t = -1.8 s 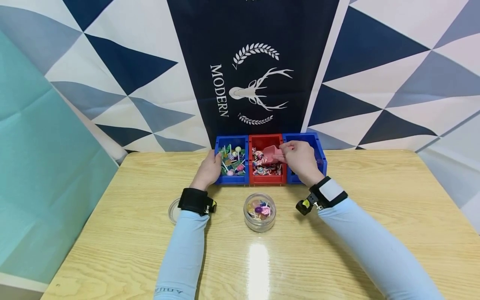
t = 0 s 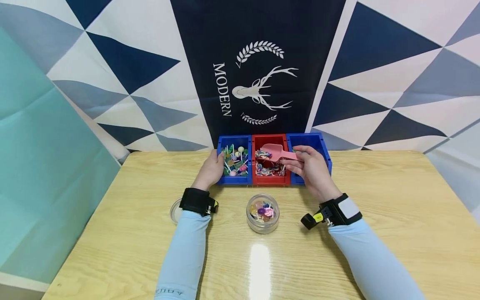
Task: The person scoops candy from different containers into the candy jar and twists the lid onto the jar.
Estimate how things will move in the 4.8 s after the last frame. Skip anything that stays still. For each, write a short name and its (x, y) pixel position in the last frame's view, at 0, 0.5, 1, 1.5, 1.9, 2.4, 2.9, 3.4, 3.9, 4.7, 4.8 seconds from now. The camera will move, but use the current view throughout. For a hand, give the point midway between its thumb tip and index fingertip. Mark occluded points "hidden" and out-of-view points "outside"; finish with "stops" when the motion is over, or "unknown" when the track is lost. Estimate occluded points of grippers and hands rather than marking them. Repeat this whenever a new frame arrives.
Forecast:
pink plastic scoop: (275, 152) (278, 148) (279, 153) (275, 184) (275, 188) (277, 181) (266, 163) (246, 163) (237, 170) stops
right hand: (305, 149) (312, 145) (315, 141) (295, 156) (293, 160) (302, 155) (290, 156) (253, 153) (241, 148) (244, 151) (245, 154)

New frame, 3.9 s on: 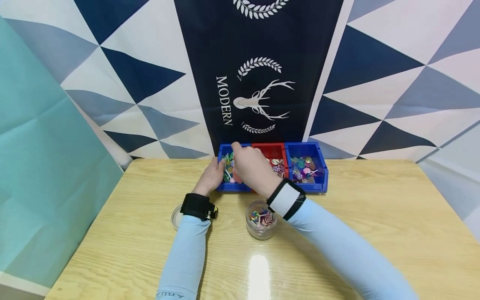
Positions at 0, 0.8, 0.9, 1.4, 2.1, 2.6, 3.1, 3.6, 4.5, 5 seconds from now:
pink plastic scoop: (237, 176) (234, 176) (235, 176) (237, 176) (238, 174) (238, 174) (239, 173) (237, 173) (239, 168) (247, 160)
right hand: (242, 154) (244, 158) (245, 160) (248, 166) (250, 178) (254, 183) (248, 179) (248, 184) (256, 186) (266, 180)

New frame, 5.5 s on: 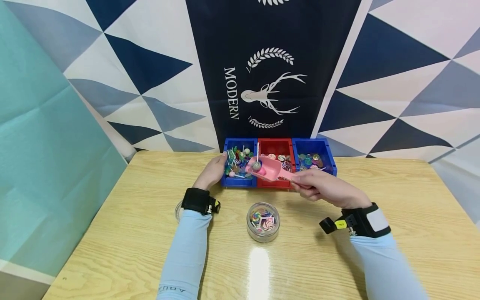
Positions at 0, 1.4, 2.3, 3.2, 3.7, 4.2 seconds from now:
pink plastic scoop: (269, 169) (283, 211) (282, 197) (282, 199) (276, 209) (274, 210)
right hand: (301, 185) (325, 218) (328, 203) (322, 203) (316, 213) (316, 212)

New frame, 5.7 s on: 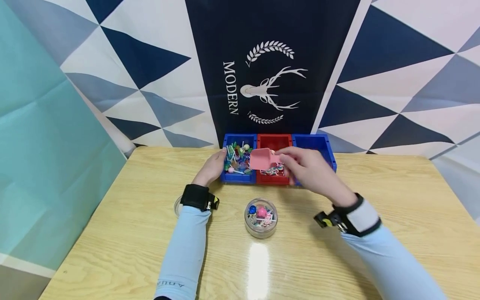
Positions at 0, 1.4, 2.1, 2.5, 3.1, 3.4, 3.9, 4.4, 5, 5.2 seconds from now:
pink plastic scoop: (263, 159) (241, 167) (241, 165) (244, 163) (244, 160) (244, 157) (249, 153) (270, 177) (275, 204) (274, 207)
right hand: (284, 159) (255, 173) (250, 174) (255, 176) (254, 173) (254, 171) (263, 169) (291, 198) (304, 218) (304, 219)

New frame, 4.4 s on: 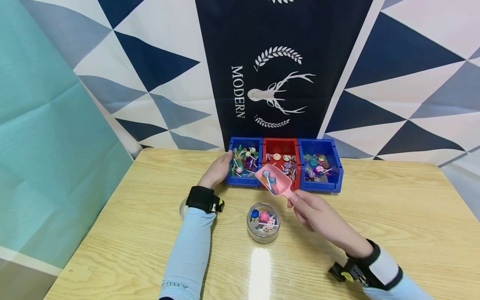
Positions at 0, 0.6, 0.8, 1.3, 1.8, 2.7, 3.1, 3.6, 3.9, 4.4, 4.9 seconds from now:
pink plastic scoop: (276, 181) (281, 208) (280, 211) (282, 212) (281, 208) (283, 206) (279, 206) (281, 197) (252, 186) (233, 196) (250, 202)
teal rectangular candy: hidden hidden hidden hidden hidden (229, 200) (229, 200) (229, 200) (229, 200) (236, 208) (243, 217)
right hand: (297, 202) (310, 222) (310, 224) (311, 225) (307, 226) (308, 225) (305, 226) (306, 209) (276, 193) (251, 201) (264, 198)

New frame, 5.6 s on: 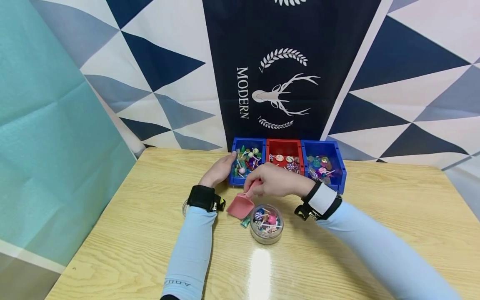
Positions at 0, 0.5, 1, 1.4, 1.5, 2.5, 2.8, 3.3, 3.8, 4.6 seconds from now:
pink plastic scoop: (241, 206) (249, 201) (245, 192) (244, 204) (243, 205) (237, 213) (242, 213) (241, 218) (239, 239) (246, 226)
teal rectangular candy: (245, 223) (245, 222) (245, 222) (245, 222) (245, 222) (245, 222) (248, 226) (250, 231) (250, 238) hidden
right hand: (255, 195) (261, 183) (263, 175) (259, 195) (256, 195) (228, 197) (229, 200) (225, 207) (228, 228) (222, 260)

